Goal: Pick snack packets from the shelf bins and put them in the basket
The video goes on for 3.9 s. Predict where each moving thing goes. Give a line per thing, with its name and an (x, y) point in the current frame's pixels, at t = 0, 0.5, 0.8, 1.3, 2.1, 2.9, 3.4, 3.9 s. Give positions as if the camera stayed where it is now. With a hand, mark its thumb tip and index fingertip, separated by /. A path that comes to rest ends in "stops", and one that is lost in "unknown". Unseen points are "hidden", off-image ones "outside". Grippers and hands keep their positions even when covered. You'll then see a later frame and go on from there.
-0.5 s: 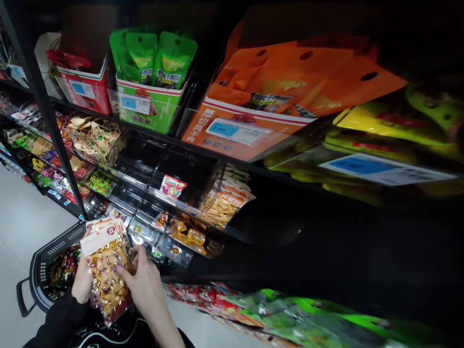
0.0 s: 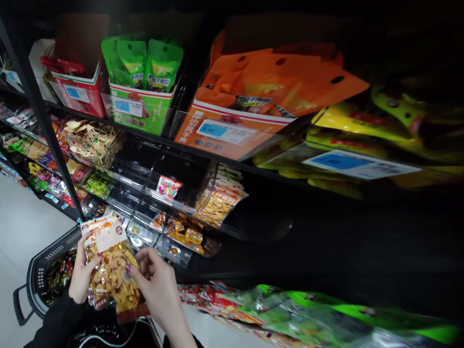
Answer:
stack of orange-and-white snack packets: (109, 266) (106, 252) (106, 262) (111, 261) (110, 263) (107, 256) (111, 263) (105, 274)
orange-and-white snack packet: (218, 201) (218, 201) (218, 201) (218, 201) (110, 258) (112, 253) hidden hidden
left hand: (99, 251)/(92, 232) (86, 251)/(88, 247) (98, 260)/(93, 241) (104, 256)/(97, 239) (109, 258)/(105, 241) (107, 254)/(101, 238) (105, 261)/(99, 239) (93, 264)/(90, 236)
right hand: (133, 268)/(135, 264) (84, 283)/(79, 264) (209, 217)/(210, 211) (221, 209)/(227, 211) (116, 260)/(110, 255) (126, 260)/(124, 251) (124, 266)/(128, 256) (159, 246)/(154, 241)

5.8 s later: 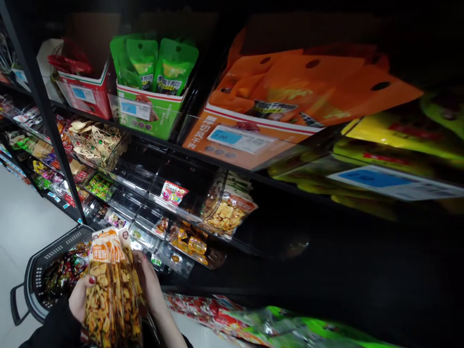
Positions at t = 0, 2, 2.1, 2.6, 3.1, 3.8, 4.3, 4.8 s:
stack of orange-and-white snack packets: (112, 288) (111, 289) (112, 291) (111, 290) (110, 286) (111, 279) (108, 282) (108, 296)
left hand: (99, 281)/(116, 269) (95, 292)/(99, 269) (96, 297)/(102, 265) (102, 297)/(101, 258) (100, 283)/(100, 264) (105, 273)/(105, 263) (102, 276)/(104, 265) (92, 292)/(95, 280)
right hand: (139, 253)/(126, 253) (127, 257)/(122, 257) (126, 255)/(121, 254) (134, 267)/(129, 253) (132, 267)/(127, 266) (120, 285)/(124, 280) (160, 268)/(158, 266) unknown

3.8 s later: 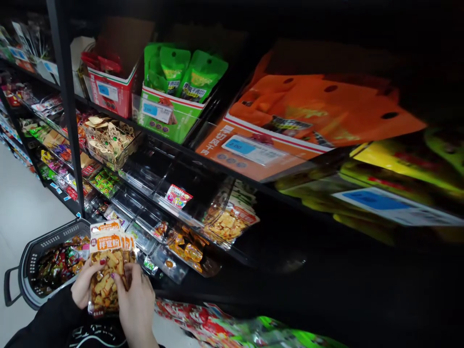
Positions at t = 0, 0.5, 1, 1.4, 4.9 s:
stack of orange-and-white snack packets: (111, 268) (107, 271) (106, 283) (106, 282) hidden
left hand: (106, 261)/(105, 253) (102, 264)/(104, 255) (92, 277)/(96, 267) (95, 276)/(96, 258) unknown
right hand: (119, 274)/(123, 271) (162, 262)/(159, 261) unknown

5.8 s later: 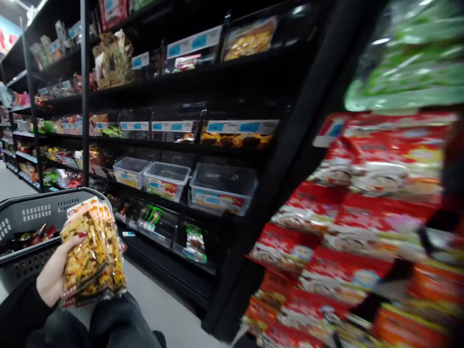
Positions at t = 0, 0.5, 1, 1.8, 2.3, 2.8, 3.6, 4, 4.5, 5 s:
stack of orange-and-white snack packets: (91, 251) (77, 252) (71, 293) (52, 303) (45, 312) (65, 301) (77, 310) (67, 301) (75, 305) (63, 298)
left hand: (89, 239)/(96, 236) (75, 239)/(78, 233) (60, 294)/(58, 282) (37, 323)/(20, 330) unknown

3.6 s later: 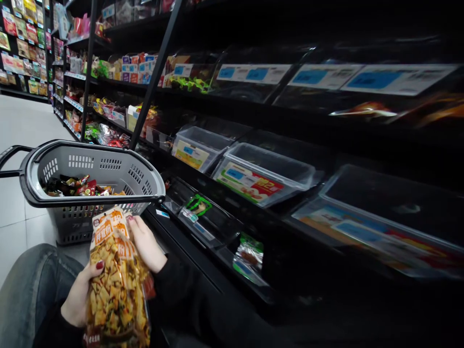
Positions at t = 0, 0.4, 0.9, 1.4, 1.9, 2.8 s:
stack of orange-and-white snack packets: (117, 280) (110, 270) (115, 273) (105, 264) (93, 270) (114, 277)
left hand: (106, 266)/(106, 248) (105, 256)/(98, 244) (109, 256)/(100, 241) (98, 255)/(89, 241) (84, 259)/(87, 243) (104, 268)/(99, 250)
right hand: (132, 215)/(129, 223) (114, 270)/(128, 250) (145, 239)/(145, 238) (117, 254)/(122, 221) (165, 208)/(164, 205) (135, 237)/(134, 233)

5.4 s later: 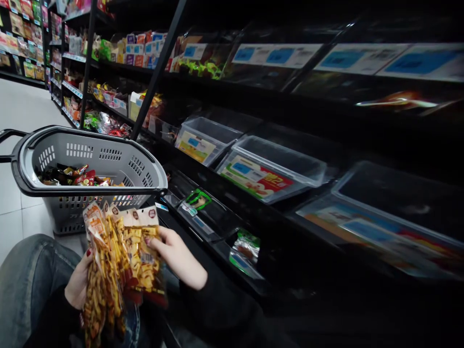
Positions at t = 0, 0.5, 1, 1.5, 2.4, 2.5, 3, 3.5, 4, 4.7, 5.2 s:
stack of orange-and-white snack packets: (112, 268) (109, 268) (106, 268) (108, 270) (110, 264) (113, 266) (127, 270) (116, 261) (113, 264) (179, 204) (107, 133)
right hand: (149, 238)/(145, 239) (126, 238)/(129, 232) (120, 246)/(123, 226) (121, 251)/(127, 228) unknown

